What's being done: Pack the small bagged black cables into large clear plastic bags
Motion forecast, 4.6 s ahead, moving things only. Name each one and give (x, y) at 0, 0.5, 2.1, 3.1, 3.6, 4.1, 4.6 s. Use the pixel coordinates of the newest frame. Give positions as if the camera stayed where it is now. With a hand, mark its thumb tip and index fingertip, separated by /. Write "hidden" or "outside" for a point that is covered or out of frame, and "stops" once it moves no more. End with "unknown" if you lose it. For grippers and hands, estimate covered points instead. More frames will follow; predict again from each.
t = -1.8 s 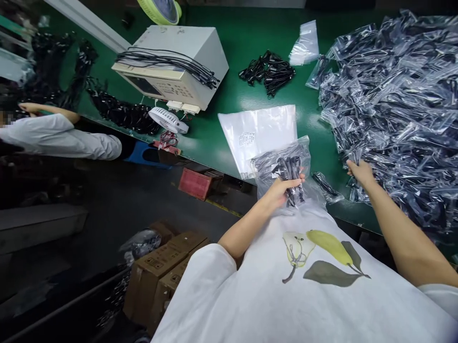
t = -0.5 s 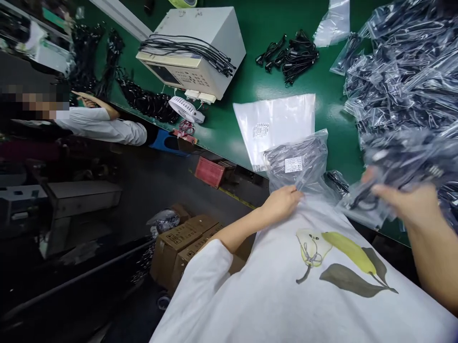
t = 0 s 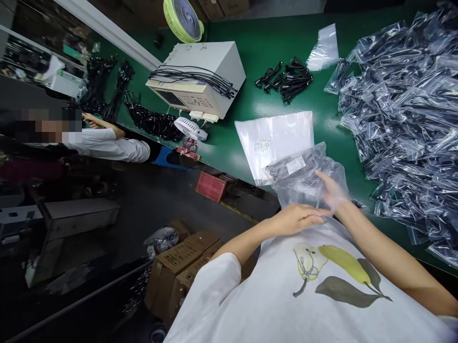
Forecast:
large clear plastic bag with label: (304, 178) (310, 177) (326, 182) stops
bunch of bagged black cables: hidden hidden hidden (376, 150) (361, 143) (338, 157) (352, 163)
handful of bagged black cables: hidden hidden hidden hidden (409, 202) (376, 196) hidden

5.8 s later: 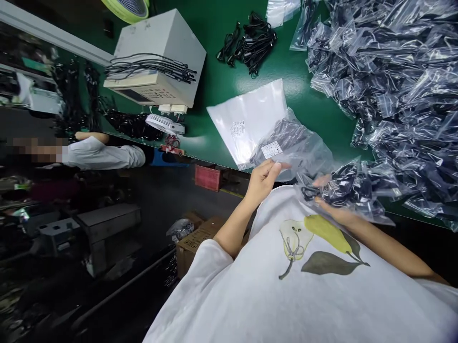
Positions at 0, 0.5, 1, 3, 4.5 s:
large clear plastic bag with label: (293, 154) (271, 148) (273, 153) (311, 81) (311, 81)
bunch of bagged black cables: hidden hidden hidden outside (421, 132)
left hand: (280, 164)/(291, 167) (268, 179)/(287, 171) (256, 196)/(276, 190) (343, 126)/(343, 120) (322, 95)/(327, 86)

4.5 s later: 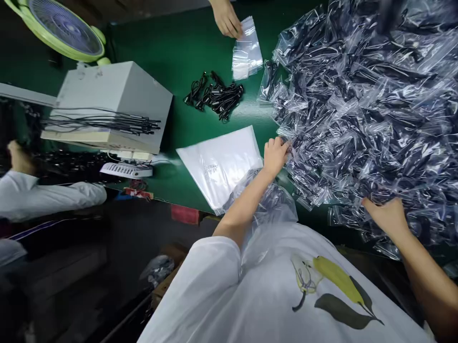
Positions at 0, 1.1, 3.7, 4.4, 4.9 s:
large clear plastic bag with label: (265, 202) (265, 202) (245, 210) (246, 226) (256, 212)
bunch of bagged black cables: (372, 198) (382, 226) hidden hidden hidden
left hand: (287, 153)/(291, 143) (379, 150)/(375, 147) (190, 263)/(193, 264) (189, 303)/(200, 280) (291, 177)/(305, 169)
right hand: (359, 196)/(362, 194) (378, 218)/(373, 211) unknown

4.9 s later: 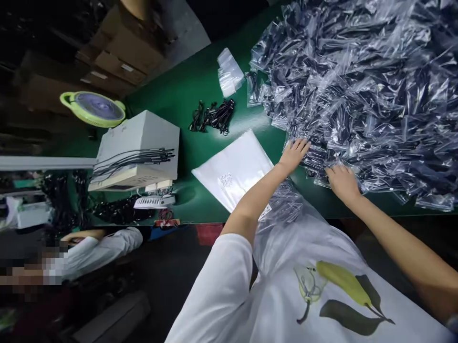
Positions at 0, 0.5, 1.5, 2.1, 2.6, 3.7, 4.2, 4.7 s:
large clear plastic bag with label: (281, 208) (281, 208) (281, 208) (281, 208) (281, 208) (266, 210) (263, 216) (267, 202)
bunch of bagged black cables: hidden (289, 145) (260, 159) (247, 163) (273, 158) hidden hidden hidden
left hand: (298, 155)/(309, 144) (293, 157)/(292, 155) (269, 167)/(269, 156) (257, 169)/(258, 157) (287, 182)/(283, 159) (218, 282)/(235, 259) (225, 298)/(241, 281) (317, 194)/(322, 184)
right hand: (329, 175)/(324, 168) (321, 186)/(315, 182) (305, 156)/(302, 162) (278, 147)/(281, 147) (264, 170)/(267, 161) unknown

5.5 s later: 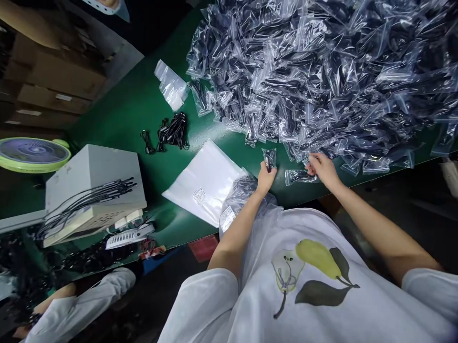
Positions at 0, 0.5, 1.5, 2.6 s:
bunch of bagged black cables: (269, 159) (290, 160) (304, 160) (264, 168)
right hand: (307, 160)/(304, 162) (294, 164)/(299, 171) (321, 149)/(309, 152) (285, 172)/(281, 174)

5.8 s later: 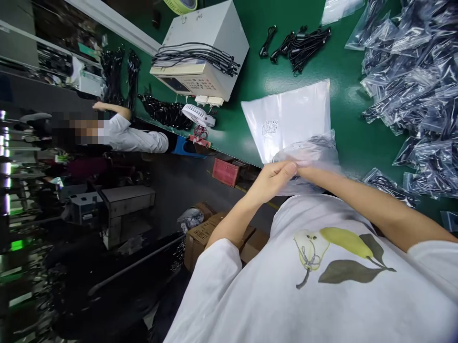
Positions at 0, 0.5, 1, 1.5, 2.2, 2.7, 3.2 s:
bunch of bagged black cables: (386, 186) (386, 186) (400, 187) (407, 194) (429, 171) (440, 180) (452, 191)
left hand: (302, 166)/(313, 171) (291, 154)/(300, 158) (404, 202)/(416, 198) (391, 189)/(399, 189) (453, 184)/(433, 184) outside/(449, 179) outside

